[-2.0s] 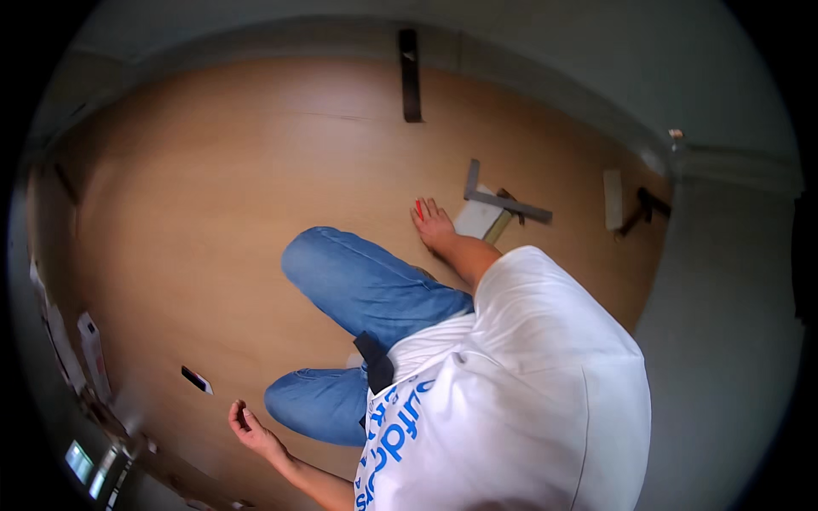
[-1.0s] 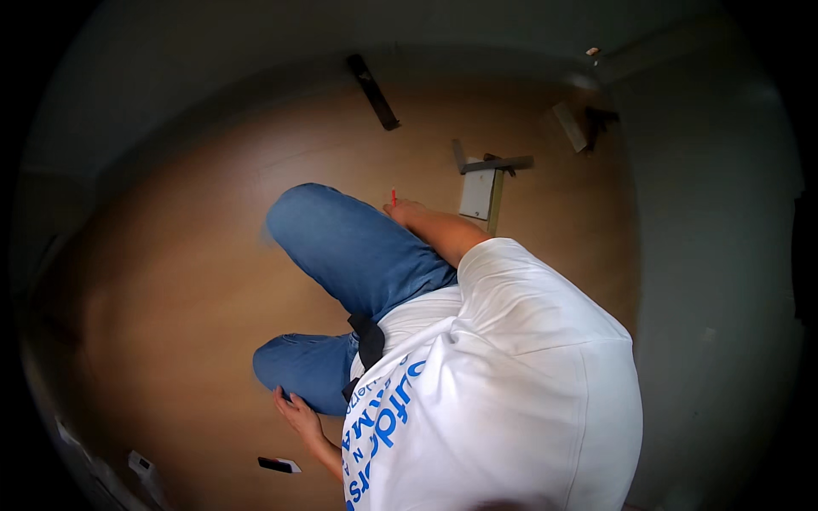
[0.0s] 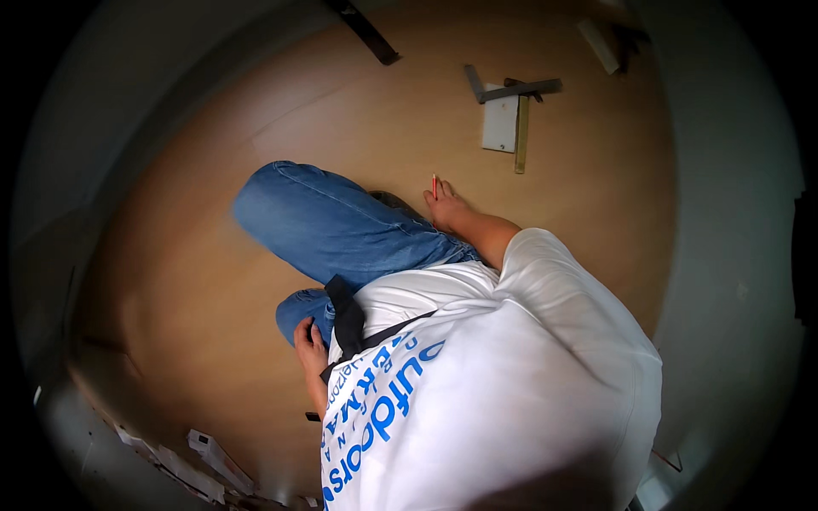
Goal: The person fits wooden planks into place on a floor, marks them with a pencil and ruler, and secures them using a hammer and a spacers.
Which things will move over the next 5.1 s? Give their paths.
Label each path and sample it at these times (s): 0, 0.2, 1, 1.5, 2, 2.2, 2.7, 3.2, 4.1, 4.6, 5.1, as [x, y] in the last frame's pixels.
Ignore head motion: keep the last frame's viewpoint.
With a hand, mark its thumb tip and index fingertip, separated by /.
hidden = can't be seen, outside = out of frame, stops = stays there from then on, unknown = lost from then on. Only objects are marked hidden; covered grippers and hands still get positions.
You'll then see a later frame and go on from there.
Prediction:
red pencil: [435, 187] [424, 187] [456, 172] [444, 187] [428, 187] [430, 188] [430, 190] [430, 189] [434, 189] [441, 206] [464, 219]
left hand: [312, 327]/[309, 320] [312, 332]/[308, 325] [314, 317]/[313, 314] [310, 323]/[310, 319] [295, 322]/[295, 318] [297, 322]/[298, 318] [297, 321]/[297, 318] [296, 322]/[297, 319] [301, 325]/[302, 321] [297, 325]/[298, 321] [288, 313]/[288, 309]
right hand: [438, 218]/[428, 192] [432, 216]/[419, 194] [452, 192]/[444, 178] [443, 215]/[438, 187] [433, 216]/[423, 192] [434, 216]/[424, 193] [433, 217]/[423, 195] [432, 216]/[423, 195] [435, 218]/[428, 192] [445, 217]/[439, 200] [459, 238]/[459, 234]

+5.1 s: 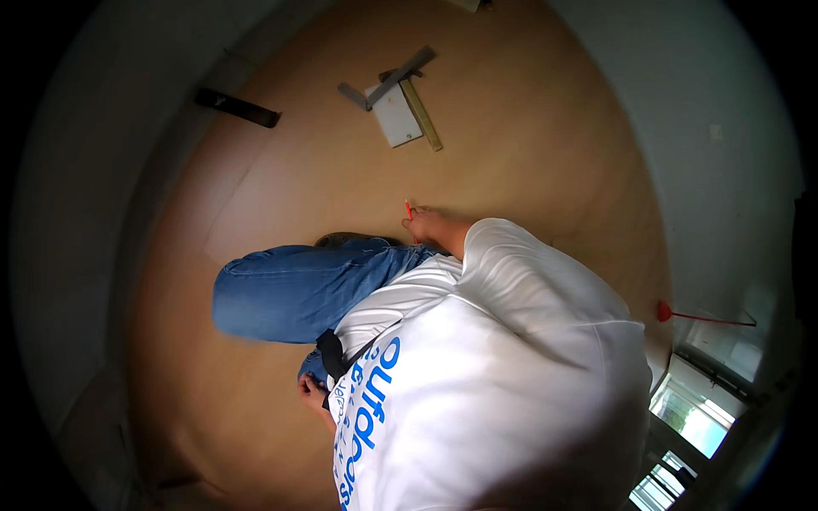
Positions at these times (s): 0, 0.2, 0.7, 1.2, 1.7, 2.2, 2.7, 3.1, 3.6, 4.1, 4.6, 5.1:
left hand: [305, 376]/[303, 373] [301, 379]/[300, 375] [364, 373]/[361, 369] [398, 307]/[399, 305] [374, 344]/[372, 341] [380, 333]/[380, 330] [379, 340]/[378, 336] [381, 338]/[380, 335] [380, 336]/[377, 333] [324, 409]/[321, 406] outside outside
right hand: [414, 232]/[412, 228] [400, 233]/[400, 230] [396, 176]/[406, 171] [339, 147]/[351, 138] [314, 176]/[324, 164] [312, 192]/[322, 180] [317, 190]/[327, 177] [320, 197]/[329, 185] [336, 187]/[345, 177] [332, 197]/[342, 187] [325, 206]/[333, 196] [317, 206]/[326, 200]

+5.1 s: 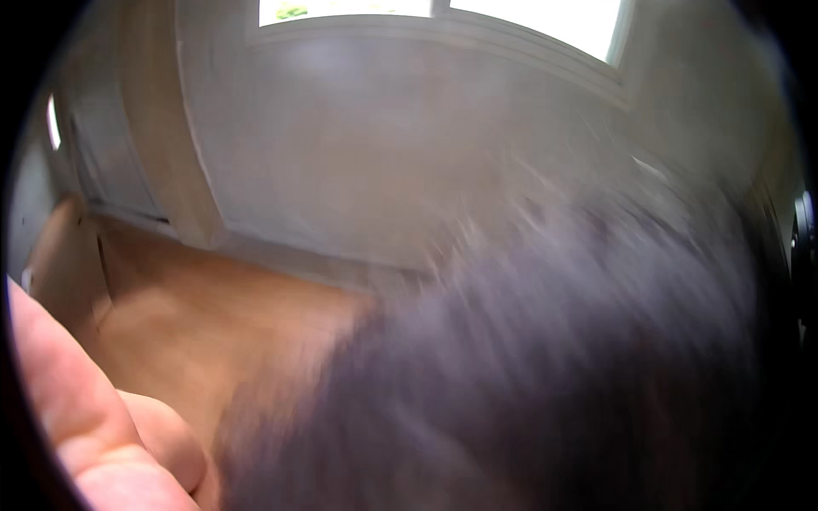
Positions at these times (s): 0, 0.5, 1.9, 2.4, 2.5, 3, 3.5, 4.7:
red pencil: hidden hidden [281, 235] [379, 432] [391, 430] [384, 448] [340, 396] [238, 303]
left hand: [199, 432]/[171, 398] [292, 412]/[287, 390] unknown
right hand: [450, 414]/[452, 420] [449, 425]/[449, 432] [263, 244]/[258, 239] [378, 441]/[368, 431] [388, 440]/[381, 432] [389, 457]/[376, 453] [348, 414]/[326, 397] [232, 314]/[231, 305]

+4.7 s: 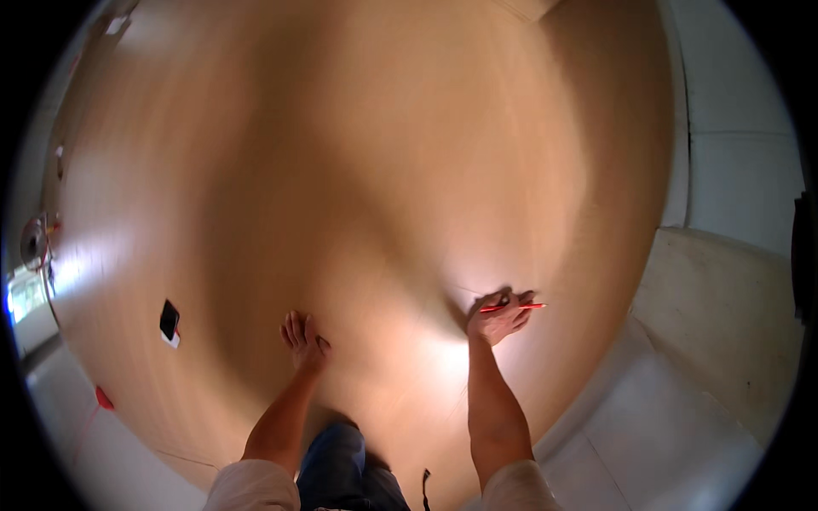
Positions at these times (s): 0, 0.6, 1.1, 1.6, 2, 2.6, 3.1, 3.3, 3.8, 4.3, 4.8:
red pencil: [513, 307] [504, 312] [550, 129] [525, 69] [553, 105] [529, 371] [486, 459] [477, 466] [397, 462] hidden hidden
long wooden floor plank: [527, 8] [527, 8] [527, 8] [527, 14] [522, 68] [527, 207] [488, 257] [483, 222] [505, 277] [414, 301] [382, 300]
left hand: [325, 331]/[310, 312] [413, 168]/[418, 140] [406, 182]/[409, 152] [406, 182]/[409, 153] [412, 172]/[415, 144] [426, 150]/[418, 119] [430, 265]/[433, 248] [347, 271]/[398, 253] [159, 479]/[185, 425] [289, 401]/[280, 357] [310, 309]/[304, 293]
right hand: [498, 293]/[510, 290] [491, 302]/[503, 299] [523, 124]/[551, 104] [499, 72]/[517, 53] [539, 89]/[558, 99] [514, 360]/[538, 353] [466, 454]/[497, 444] [457, 458]/[481, 449] [371, 452]/[393, 420] [600, 496]/[601, 488] [528, 444]/[525, 441]

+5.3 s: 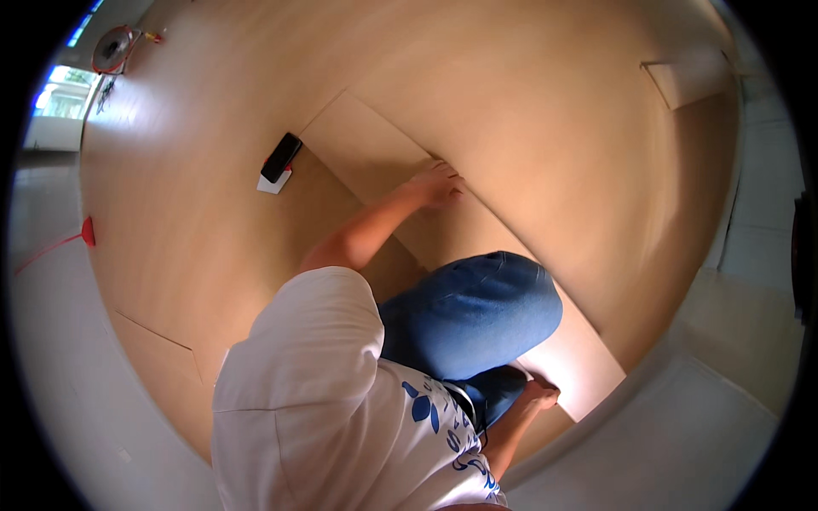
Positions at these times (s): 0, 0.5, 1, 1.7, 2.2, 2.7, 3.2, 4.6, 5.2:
red pencil: hidden hidden hidden hidden [557, 389] [557, 376] [555, 370] [558, 381] [584, 376]
long wooden floor plank: [473, 236] [484, 242] [482, 227] [462, 216] [481, 236] [504, 254] [484, 239] [478, 231] [513, 278]
left hand: [459, 197]/[462, 183] [382, 197]/[367, 173] [394, 180]/[375, 155] [389, 183]/[373, 156] [379, 175]/[362, 149] [382, 174]/[364, 148] [371, 183]/[356, 156] [382, 175]/[369, 148] [486, 248]/[502, 240]
right hand: [563, 387]/[560, 374] [563, 368]/[564, 359] [572, 370]/[564, 358] [575, 349]/[566, 345] [559, 362]/[561, 381] [556, 355]/[564, 371] [553, 353]/[558, 362] [554, 363]/[554, 372] [588, 377]/[589, 374]

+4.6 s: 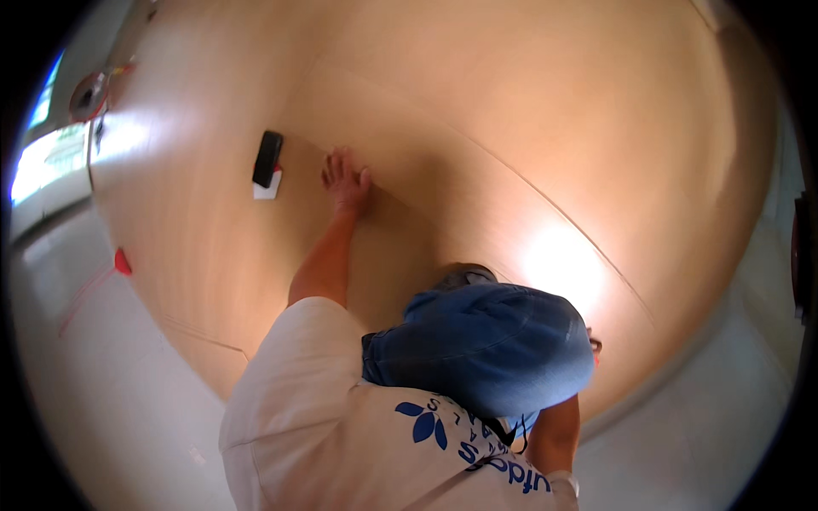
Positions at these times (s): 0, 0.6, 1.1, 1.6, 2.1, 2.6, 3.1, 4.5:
red pencil: [596, 354] [621, 347] [646, 338] [645, 332] [643, 329] [642, 329] [608, 348] [582, 353]
long wooden floor plank: [473, 204] [517, 249] [512, 251] [518, 267] [519, 266] [520, 266] [520, 268] [495, 250]
left hand: [362, 172]/[342, 151] [478, 223]/[493, 210] [505, 261]/[525, 250] [486, 251]/[507, 242] unknown
right hand: [589, 334]/[591, 343] [624, 349]/[627, 344] [650, 327]/[645, 323] [646, 320]/[639, 320] [643, 318]/[638, 319] [642, 318]/[636, 320] [608, 343]/[616, 342] [576, 340]/[588, 346]

